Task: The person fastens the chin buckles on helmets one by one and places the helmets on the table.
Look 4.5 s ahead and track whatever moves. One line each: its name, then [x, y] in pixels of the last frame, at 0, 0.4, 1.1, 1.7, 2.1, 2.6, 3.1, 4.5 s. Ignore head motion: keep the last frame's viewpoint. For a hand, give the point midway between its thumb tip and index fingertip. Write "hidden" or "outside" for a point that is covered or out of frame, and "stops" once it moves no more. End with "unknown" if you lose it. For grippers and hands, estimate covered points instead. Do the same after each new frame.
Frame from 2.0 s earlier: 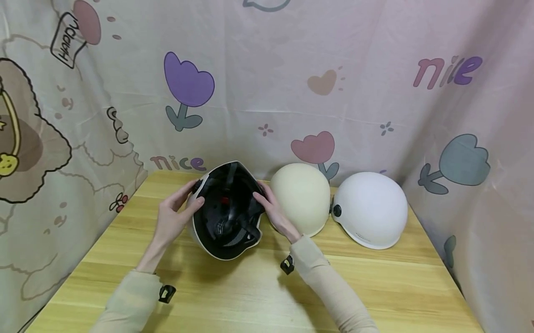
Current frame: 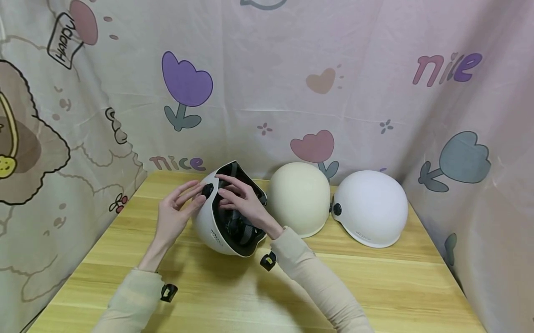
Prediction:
light gray helmet: [228, 211] [227, 211] [220, 208] [211, 206] [212, 205] [219, 206] [224, 205] [225, 204]
left hand: [192, 190] [193, 192] [190, 190] [184, 185] [185, 184] [196, 184] [203, 183] [201, 189]
right hand: [210, 184] [208, 187] [219, 179] [227, 176] [236, 176] [238, 174] [248, 177] [245, 186]

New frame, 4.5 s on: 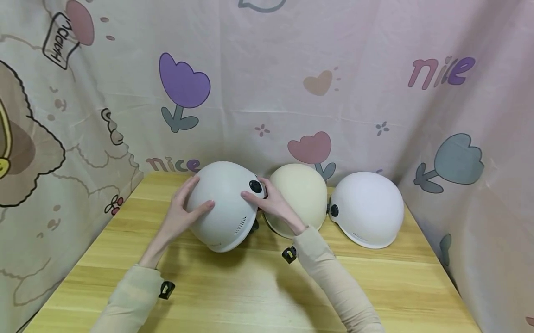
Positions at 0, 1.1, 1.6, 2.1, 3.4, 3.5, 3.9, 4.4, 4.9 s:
light gray helmet: [223, 205] [212, 208] [207, 208] [204, 206] [203, 204] stops
left hand: [198, 190] [187, 195] unknown
right hand: [242, 187] [227, 198] [226, 199] [221, 198] stops

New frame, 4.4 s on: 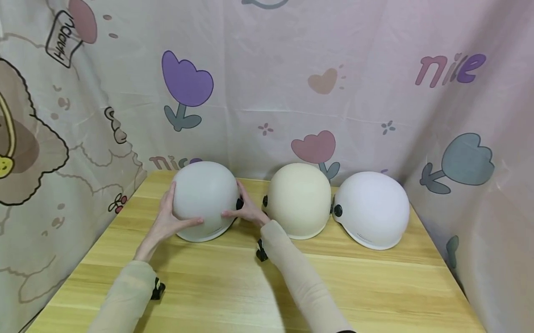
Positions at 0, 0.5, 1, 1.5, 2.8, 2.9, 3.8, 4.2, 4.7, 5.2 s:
left hand: [177, 201] [176, 202] [175, 201] [176, 200] [175, 201] [174, 201] [171, 202] [174, 201] [182, 199] [197, 199]

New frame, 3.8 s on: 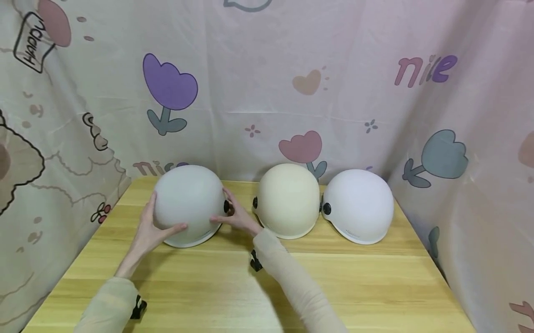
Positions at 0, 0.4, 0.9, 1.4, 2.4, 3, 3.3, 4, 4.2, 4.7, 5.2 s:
left hand: [159, 209] [161, 208] [170, 205] [186, 204] [228, 206] [247, 206] [251, 208] [255, 208] stops

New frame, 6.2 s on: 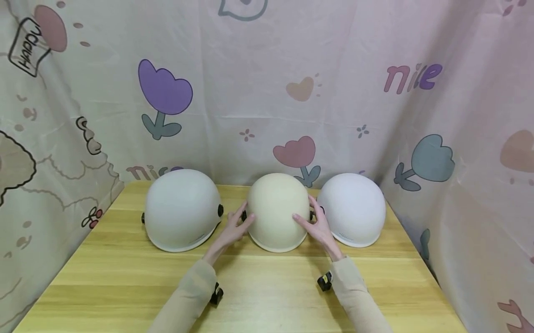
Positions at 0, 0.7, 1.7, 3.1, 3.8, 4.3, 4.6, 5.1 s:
left hand: [242, 209] [240, 212] [235, 210] [238, 202] [240, 195] [240, 190] stops

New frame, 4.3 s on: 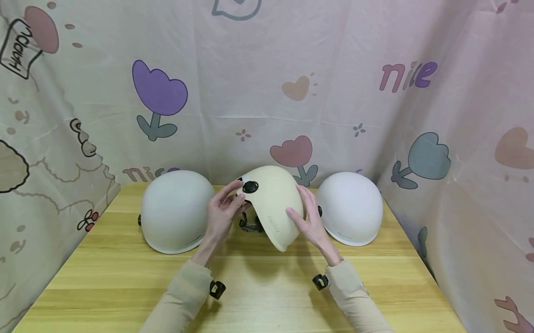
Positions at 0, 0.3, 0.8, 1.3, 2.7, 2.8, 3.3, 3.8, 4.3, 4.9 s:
left hand: [236, 190] [237, 190] [239, 189] [246, 200] [246, 217] [244, 216] [231, 211] [226, 207] [232, 205] [231, 204]
right hand: [287, 198] [287, 198] [289, 197] [297, 195] [298, 197] [297, 199] [292, 205] [292, 209] [295, 213] [288, 212]

